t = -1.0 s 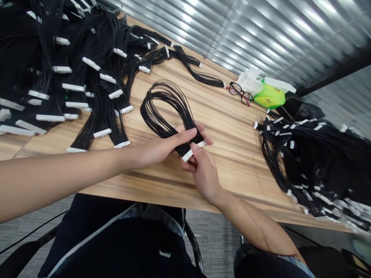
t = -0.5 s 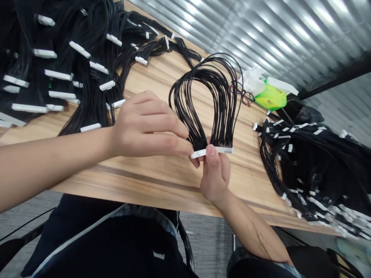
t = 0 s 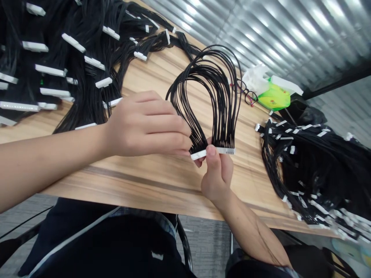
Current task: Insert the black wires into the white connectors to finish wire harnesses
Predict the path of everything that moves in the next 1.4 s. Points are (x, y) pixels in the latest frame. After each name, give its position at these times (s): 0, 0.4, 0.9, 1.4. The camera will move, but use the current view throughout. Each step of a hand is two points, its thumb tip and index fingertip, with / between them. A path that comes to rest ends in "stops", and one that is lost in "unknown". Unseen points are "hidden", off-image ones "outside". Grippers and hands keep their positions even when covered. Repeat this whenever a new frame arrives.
black wire harness with white connectors: (206, 103) (208, 104) (225, 91) (220, 96)
left hand: (188, 147)/(181, 145) (189, 159)/(169, 140) (187, 139)/(183, 147) (181, 108)/(170, 111)
right hand: (207, 146)/(198, 165) (210, 144)/(201, 164) (226, 143)/(208, 152) (215, 152)/(196, 152)

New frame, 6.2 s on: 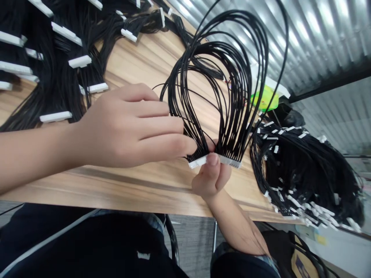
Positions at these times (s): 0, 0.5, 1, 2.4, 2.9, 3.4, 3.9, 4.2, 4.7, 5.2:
black wire harness with white connectors: (217, 91) (211, 93) (200, 94) (256, 83) (240, 84) (220, 87) (209, 89) (217, 91) (197, 98) (188, 103)
left hand: (180, 141)/(178, 143) (172, 157)/(173, 143) unknown
right hand: (199, 157)/(187, 149) (198, 157)/(190, 146) (220, 147)/(198, 152) (233, 146)/(216, 141) (206, 152)/(200, 143) unknown

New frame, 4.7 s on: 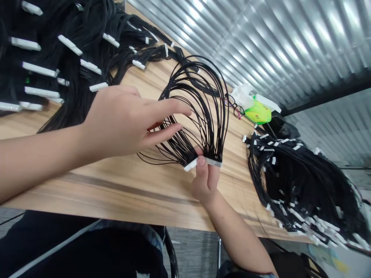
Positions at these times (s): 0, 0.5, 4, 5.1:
black wire harness with white connectors: (196, 116) (188, 120) (178, 130) (191, 118)
left hand: (180, 123)/(183, 113) (180, 117)/(170, 117) (179, 125)/(177, 134) (160, 154)/(173, 142)
right hand: (197, 159)/(188, 148) (196, 159)/(184, 151) (194, 162)/(181, 160) unknown

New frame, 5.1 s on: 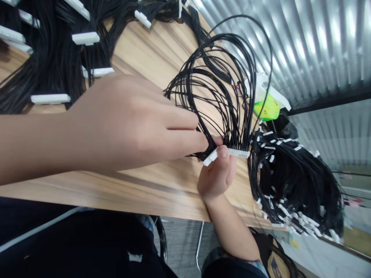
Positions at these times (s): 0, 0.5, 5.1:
left hand: (171, 141)/(179, 127) (202, 130)/(177, 149) (192, 133)/(182, 139)

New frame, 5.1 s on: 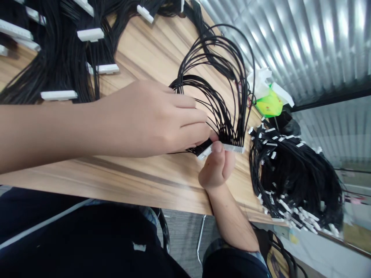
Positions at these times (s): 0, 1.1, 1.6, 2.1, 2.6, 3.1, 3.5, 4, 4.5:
black wire harness with white connectors: (212, 96) (211, 101) (207, 97) (200, 104) (210, 97) (202, 102) (208, 98) (217, 94) (215, 94)
left hand: (196, 127)/(185, 135) (189, 133)/(193, 141) (192, 138)/(188, 135) (178, 225)/(160, 202) (201, 180)/(168, 169) (205, 110)/(185, 98) (206, 108)/(190, 78) (193, 112)/(173, 94) (206, 153)/(208, 156)
right hand: (211, 145)/(200, 136) (215, 143)/(204, 134) (210, 145)/(197, 140) (222, 130)/(207, 132) (225, 139)/(210, 132) (207, 148)/(200, 135) (215, 148)/(201, 136) (218, 145)/(207, 132) (214, 139)/(205, 127)

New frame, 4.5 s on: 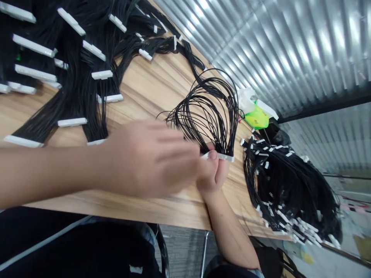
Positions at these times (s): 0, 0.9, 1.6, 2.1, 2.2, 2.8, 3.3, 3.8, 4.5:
black wire harness with white connectors: (205, 116) (186, 138) (169, 160) (172, 161) (182, 147) (187, 139) (186, 137) (205, 126) (201, 122)
left hand: (195, 170)/(199, 172) (194, 132)/(193, 131) (187, 142)/(194, 143) (196, 146)/(195, 141) (191, 154)/(181, 139) (194, 144)/(184, 136) (199, 157)/(185, 154) (191, 155)/(189, 148) (192, 158)/(188, 155)
right hand: (207, 154)/(199, 143) (207, 161)/(192, 165) (194, 173)/(184, 181) (199, 167)/(187, 177) (203, 166)/(188, 173) (204, 161)/(188, 162) (200, 162)/(182, 165) (210, 163)/(197, 157) (204, 165)/(192, 159)

